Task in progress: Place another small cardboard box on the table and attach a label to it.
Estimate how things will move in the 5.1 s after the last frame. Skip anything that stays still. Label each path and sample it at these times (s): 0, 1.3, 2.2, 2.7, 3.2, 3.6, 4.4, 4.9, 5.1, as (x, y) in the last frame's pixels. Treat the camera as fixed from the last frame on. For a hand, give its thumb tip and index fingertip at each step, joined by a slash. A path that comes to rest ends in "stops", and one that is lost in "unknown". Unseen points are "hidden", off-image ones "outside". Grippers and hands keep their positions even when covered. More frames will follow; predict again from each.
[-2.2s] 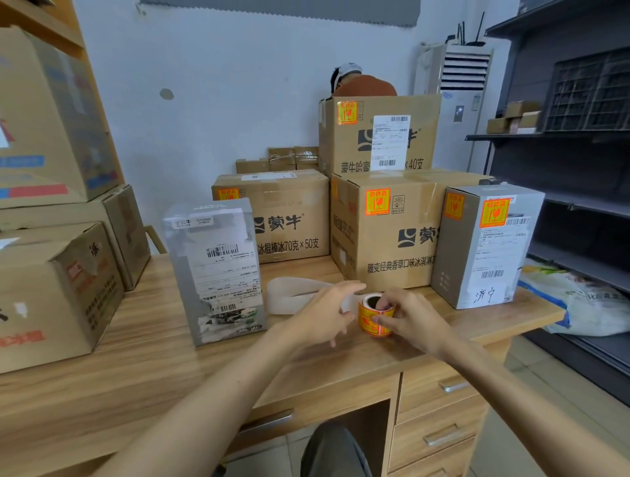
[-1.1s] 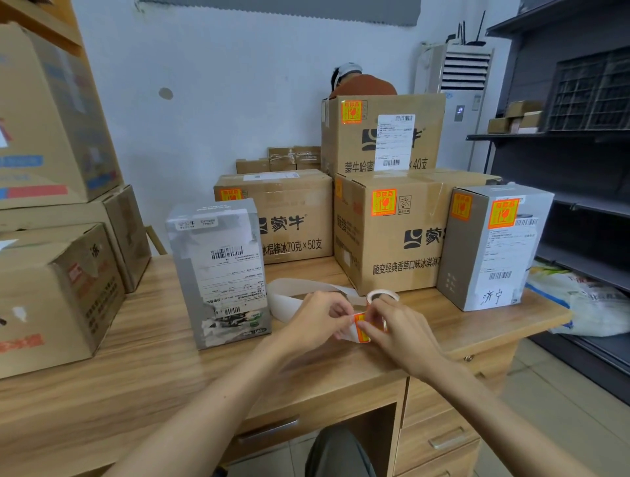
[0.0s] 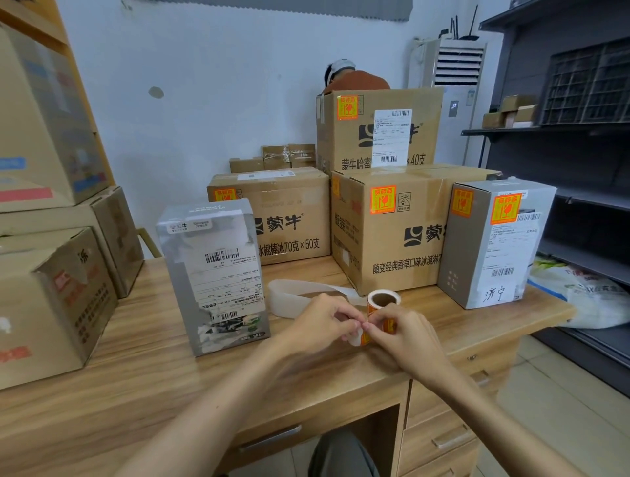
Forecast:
roll of orange fragile labels: (383, 309) (381, 312) (362, 315) stops
orange fragile label: (363, 329) (390, 293) (207, 267) (180, 248) (179, 245) (178, 243) (184, 242) stops
left hand: (357, 322)/(368, 325) (348, 293)/(350, 283) (192, 265)/(195, 273) (169, 242)/(170, 252) (166, 235)/(163, 248) (169, 235)/(161, 252) (172, 223)/(164, 209) (177, 238)/(163, 208) (188, 248)/(166, 213)
right hand: (362, 323)/(366, 327) (400, 304)/(405, 309) (226, 265)/(234, 270) (198, 242)/(206, 251) (196, 239)/(205, 247) (193, 237)/(208, 246) (192, 223)/(206, 215) (195, 237)/(210, 215) (190, 252)/(213, 217)

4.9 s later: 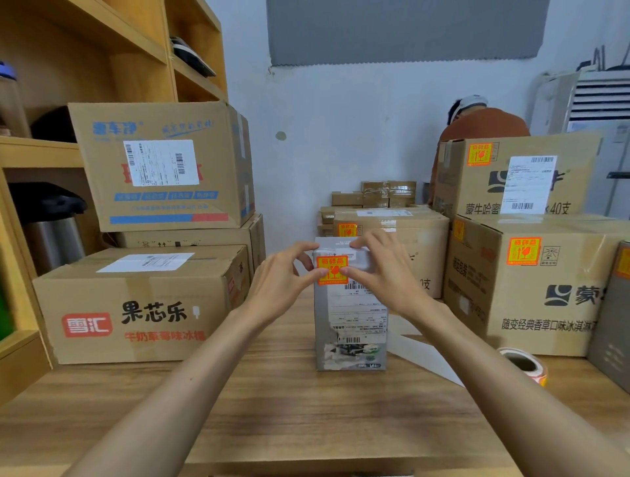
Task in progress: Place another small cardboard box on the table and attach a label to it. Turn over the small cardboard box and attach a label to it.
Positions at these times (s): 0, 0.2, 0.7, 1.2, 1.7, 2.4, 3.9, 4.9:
roll of orange fragile labels: (524, 368) (524, 368) (524, 368) (524, 368) (524, 368) (524, 368) (533, 379) (526, 383)
small gray box with torn shipping label: (350, 305) (350, 305) (351, 304) (351, 305) (347, 304) (336, 306) (330, 304) (330, 304)
left hand: (326, 266)/(316, 239) (334, 275)/(318, 243) (331, 279)/(319, 245) (328, 279)/(318, 246) (303, 251)/(296, 231) (320, 284)/(308, 248) (467, 357)/(462, 361) (482, 372)/(500, 354)
right hand: (340, 267)/(352, 249) (337, 279)/(354, 251) (342, 279)/(352, 248) (345, 278)/(350, 247) (349, 287)/(370, 273) (348, 284)/(354, 262) (521, 381)/(525, 371) (508, 383)/(519, 379)

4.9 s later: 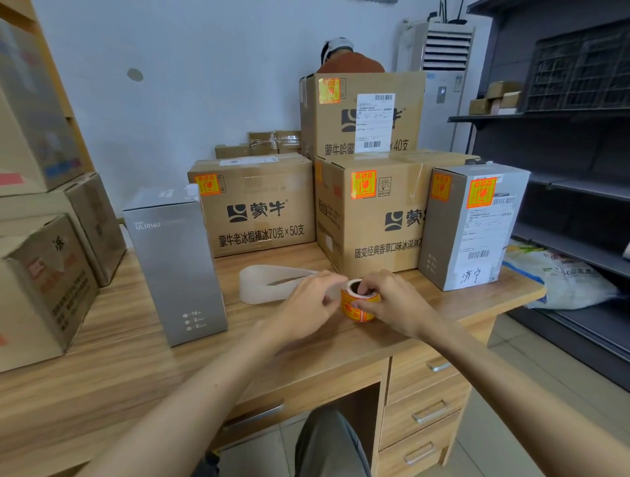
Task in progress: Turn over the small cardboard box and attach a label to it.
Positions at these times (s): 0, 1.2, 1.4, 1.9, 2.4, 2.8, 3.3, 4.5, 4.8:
roll of orange fragile labels: (360, 300) (358, 293) (359, 293) (358, 294) (359, 291) (359, 291) (346, 297) stops
orange fragile label: (354, 310) (340, 312) (339, 314) (340, 314) (341, 304) (372, 310) (323, 258) (137, 242) (145, 231)
left hand: (335, 299)/(349, 281) (328, 306)/(333, 311) (327, 303)/(335, 306) (329, 303)/(338, 303) (323, 293)/(331, 297) (323, 290)/(332, 291) (311, 251)/(312, 268) (135, 233)/(134, 243) (139, 218)/(138, 232)
right hand: (354, 303)/(362, 298) (330, 312)/(350, 310) (329, 310)/(346, 311) (335, 304)/(340, 309) (357, 308)/(359, 314) (387, 310)/(395, 318) (336, 272)/(341, 279) (159, 232)/(171, 242) (165, 219)/(178, 228)

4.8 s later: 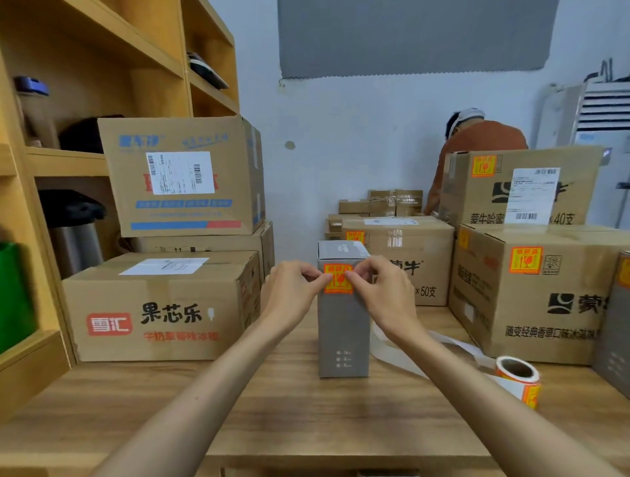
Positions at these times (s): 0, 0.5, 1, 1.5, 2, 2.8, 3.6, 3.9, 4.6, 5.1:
small gray box with torn shipping label: (344, 310) (344, 310) (343, 309) (343, 309) (343, 309) (343, 308) (344, 307) (330, 305) (356, 291) (514, 265)
orange fragile label: (339, 278) (334, 278) (333, 278) (333, 278) (332, 276) (333, 276) (334, 275) (547, 264) stops
left hand: (330, 267)/(325, 277) (326, 266)/(318, 276) (327, 265)/(314, 247) (325, 262)/(322, 251) (327, 280)/(322, 254) (325, 274)/(322, 254) (325, 288)/(323, 249) (297, 282)/(292, 250) (340, 286)/(320, 251) (485, 256)/(453, 213)
right hand: (348, 270)/(356, 278) (344, 271)/(353, 278) (343, 268)/(363, 254) (343, 264)/(348, 257) (344, 281)/(348, 256) (347, 271)/(348, 256) (343, 285)/(352, 247) (353, 280)/(374, 259) (371, 267)/(383, 260) (541, 237)/(552, 230)

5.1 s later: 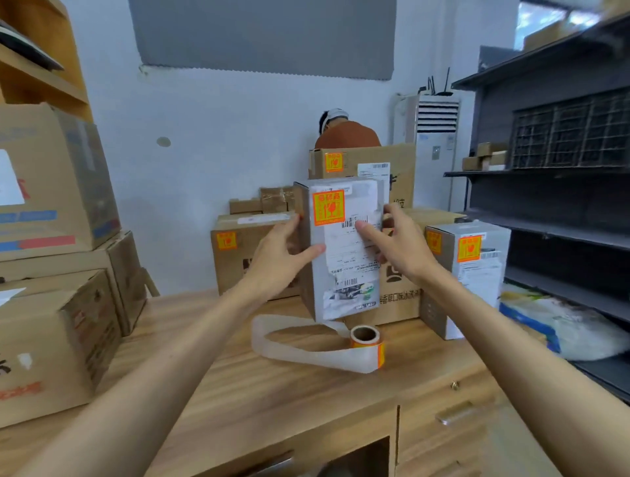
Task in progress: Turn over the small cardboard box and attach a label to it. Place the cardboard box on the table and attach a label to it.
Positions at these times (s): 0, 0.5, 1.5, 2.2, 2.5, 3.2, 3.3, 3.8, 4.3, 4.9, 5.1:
small gray box with torn shipping label: (340, 249) (406, 267) (408, 287) stops
brown cardboard box with red logo (果芯乐): (47, 344) (47, 344) (47, 344) (47, 344) (47, 344) outside outside (180, 328) (206, 320) (200, 325) (200, 325)
left hand: (322, 244)/(297, 208) (391, 260)/(364, 229) (397, 287)/(370, 255) (78, 289)/(75, 287) outside outside outside (83, 334)/(81, 306) (114, 325)/(111, 295) (364, 353)/(351, 340) (358, 357)/(354, 358)
right hand: (359, 223)/(369, 215) (418, 247)/(434, 227) (413, 272)/(436, 238) (166, 285)/(189, 282) (48, 313)/(77, 292) (78, 325)/(92, 291) (117, 322)/(127, 287) (261, 297)/(265, 266) (281, 294)/(285, 264) (384, 327)/(374, 330) (395, 343)/(371, 337)

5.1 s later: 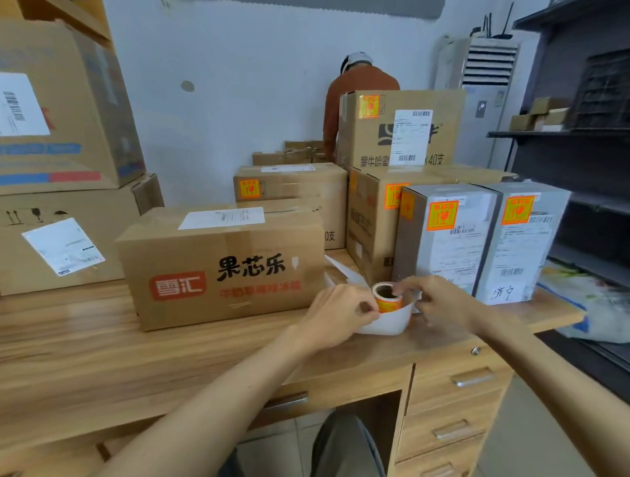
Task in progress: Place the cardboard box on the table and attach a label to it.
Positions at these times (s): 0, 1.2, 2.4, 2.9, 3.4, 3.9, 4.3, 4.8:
orange fragile label: hidden (381, 314) (378, 319) (376, 320) (377, 320) (380, 321) (380, 314) (414, 312)
left hand: (380, 313)/(375, 313) (354, 301)/(370, 278) (362, 307)/(363, 312) (367, 309)/(374, 314) (371, 309)/(380, 313) (375, 308)/(380, 311) (364, 301)/(368, 306) (366, 299)/(369, 301)
right hand: (419, 303)/(394, 295) (389, 312)/(391, 308) (385, 318)/(398, 315) (369, 317)/(384, 323) (376, 310)/(382, 323) (379, 311)/(382, 318) (393, 314)/(393, 320) (428, 313)/(430, 320)

